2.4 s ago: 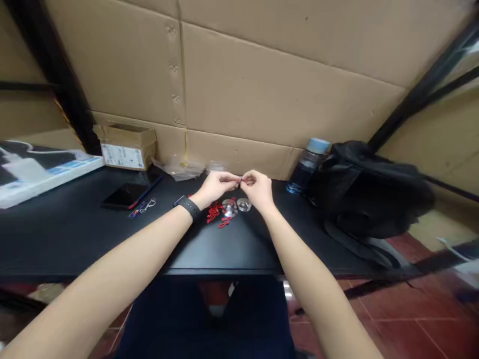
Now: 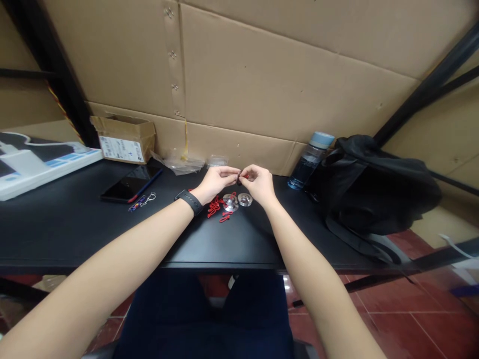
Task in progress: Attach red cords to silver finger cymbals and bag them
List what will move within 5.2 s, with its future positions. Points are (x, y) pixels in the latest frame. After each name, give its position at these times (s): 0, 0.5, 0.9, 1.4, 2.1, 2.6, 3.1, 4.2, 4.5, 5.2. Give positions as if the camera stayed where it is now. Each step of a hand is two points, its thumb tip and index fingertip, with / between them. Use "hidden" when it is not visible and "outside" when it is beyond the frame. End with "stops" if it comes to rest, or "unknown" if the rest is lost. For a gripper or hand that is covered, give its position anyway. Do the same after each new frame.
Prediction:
right hand: (240, 178)/(241, 178) (243, 179)/(242, 178) (242, 181)/(240, 180) (241, 179)/(240, 181) (240, 180)/(240, 181) (241, 179)/(239, 180) (241, 178)/(240, 177) (239, 179)/(240, 177) (233, 183)/(236, 173) (232, 181)/(234, 171)

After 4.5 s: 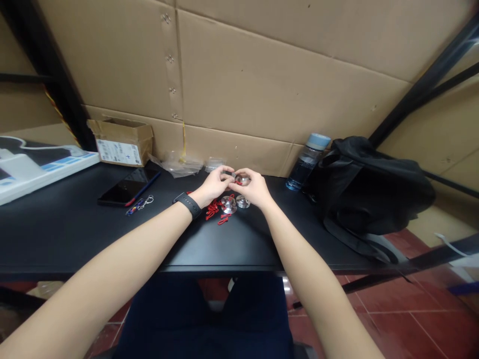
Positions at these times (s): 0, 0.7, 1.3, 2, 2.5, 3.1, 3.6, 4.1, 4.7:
silver finger cymbal: (242, 181) (239, 178) (237, 179) (234, 178) (237, 176) (238, 180) (231, 183) (226, 185) (225, 184)
left hand: (236, 179)/(234, 172) (235, 183)/(234, 176) (227, 183)/(231, 177) (227, 173)/(226, 172) (233, 187)/(239, 178) (235, 186)/(243, 182) (231, 185)/(233, 187) (221, 188)/(230, 189) (222, 187)/(228, 185)
right hand: (230, 185)/(234, 175) (230, 183)/(232, 173) (232, 186)/(232, 177) (231, 185)/(231, 174) (234, 184)/(236, 175) (248, 193)/(246, 187) (240, 203)/(236, 196) (241, 210)/(235, 196) (241, 208)/(237, 197)

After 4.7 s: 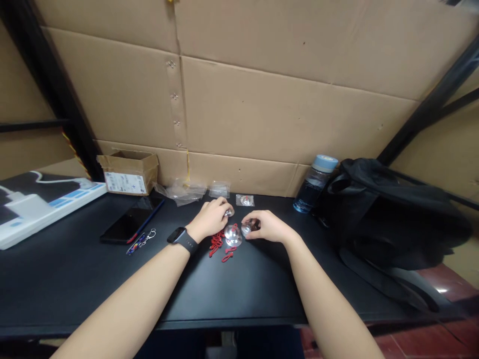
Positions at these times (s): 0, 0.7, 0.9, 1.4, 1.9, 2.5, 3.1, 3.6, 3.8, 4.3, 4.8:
silver finger cymbal: (248, 228) (249, 227) (248, 227) (248, 228) (248, 228) (247, 205) (242, 207) (241, 208) stops
red cord: hidden hidden (208, 219) (212, 217) (219, 211) (229, 203) (237, 206) (239, 207) stops
left hand: (226, 214)/(232, 212) (213, 223)/(212, 219) (207, 229)/(213, 223) (209, 219)/(217, 220) (210, 219)/(209, 222) (229, 202)/(234, 202) (238, 206)/(239, 209) (238, 209)/(240, 211) stops
right hand: (247, 239)/(242, 226) (248, 232)/(245, 221) (248, 230)/(246, 221) (248, 230)/(245, 222) (247, 231)/(245, 222) (244, 212)/(247, 200) (238, 217)/(243, 202) (237, 218)/(243, 208) (236, 218)/(245, 211) (242, 210)/(240, 211) (242, 214)/(240, 216)

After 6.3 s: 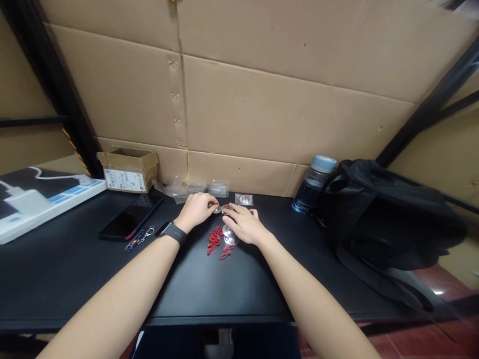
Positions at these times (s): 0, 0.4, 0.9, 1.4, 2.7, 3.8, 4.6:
silver finger cymbal: (226, 209) (229, 208) (230, 203) (233, 207) (238, 211) (236, 213) (246, 205)
silver finger cymbal: (216, 208) (219, 204) (227, 202) (231, 207) (238, 211) (236, 213) (246, 205)
left hand: (218, 205)/(219, 207) (218, 202)/(219, 205) (228, 201)/(227, 201) (232, 206)/(231, 206) (220, 209)/(219, 202) (217, 206)/(218, 200) (222, 198)/(228, 187)
right hand: (224, 218)/(222, 211) (235, 207)/(227, 207) (232, 212)/(228, 200) (231, 216)/(235, 203) (240, 220)/(231, 206) (236, 223)/(228, 209) (245, 215)/(238, 200)

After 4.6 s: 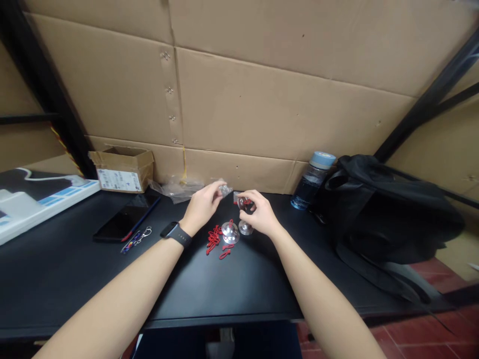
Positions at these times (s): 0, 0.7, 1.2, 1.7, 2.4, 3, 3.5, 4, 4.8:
silver finger cymbal: (244, 203) (258, 195) (257, 197) (247, 207) (245, 210) (242, 210) (239, 209) hidden hidden
silver finger cymbal: (244, 203) (258, 195) (257, 197) (247, 207) (245, 210) (242, 210) (239, 209) hidden hidden
small clear plastic bag: (224, 190) (248, 222) (243, 204) (232, 202) (219, 201) stops
left hand: (220, 196)/(226, 185) (248, 232)/(248, 235) (236, 214)/(244, 214) unknown
right hand: (243, 213)/(236, 198) (255, 202)/(253, 188) (255, 205)/(252, 192) (243, 213)/(241, 205) (241, 217)/(239, 208) (240, 216)/(237, 209) (238, 213)/(237, 209) (239, 213)/(233, 209) (241, 208)/(235, 209)

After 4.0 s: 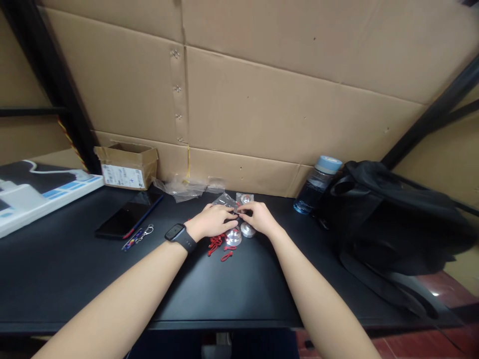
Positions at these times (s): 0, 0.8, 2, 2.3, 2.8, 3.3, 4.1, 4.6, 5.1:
small clear plastic bag: (226, 203) (223, 202) (231, 205) (231, 204) (236, 207) (237, 210) (234, 199) (236, 207) (238, 209)
left hand: (237, 222)/(239, 219) (234, 217)/(235, 213) (240, 220)/(240, 225) (241, 219)/(242, 221) (239, 221)/(238, 227) (225, 212)/(235, 212) (227, 201)/(226, 195) (231, 213)/(235, 203) (235, 208)/(238, 212)
right hand: (241, 215)/(235, 211) (243, 210)/(237, 210) (241, 212)/(243, 204) (243, 210)/(242, 205) (238, 208)/(239, 202) (239, 205)/(237, 203) (243, 203)/(242, 195) (247, 209)/(237, 207) (247, 211)/(237, 209)

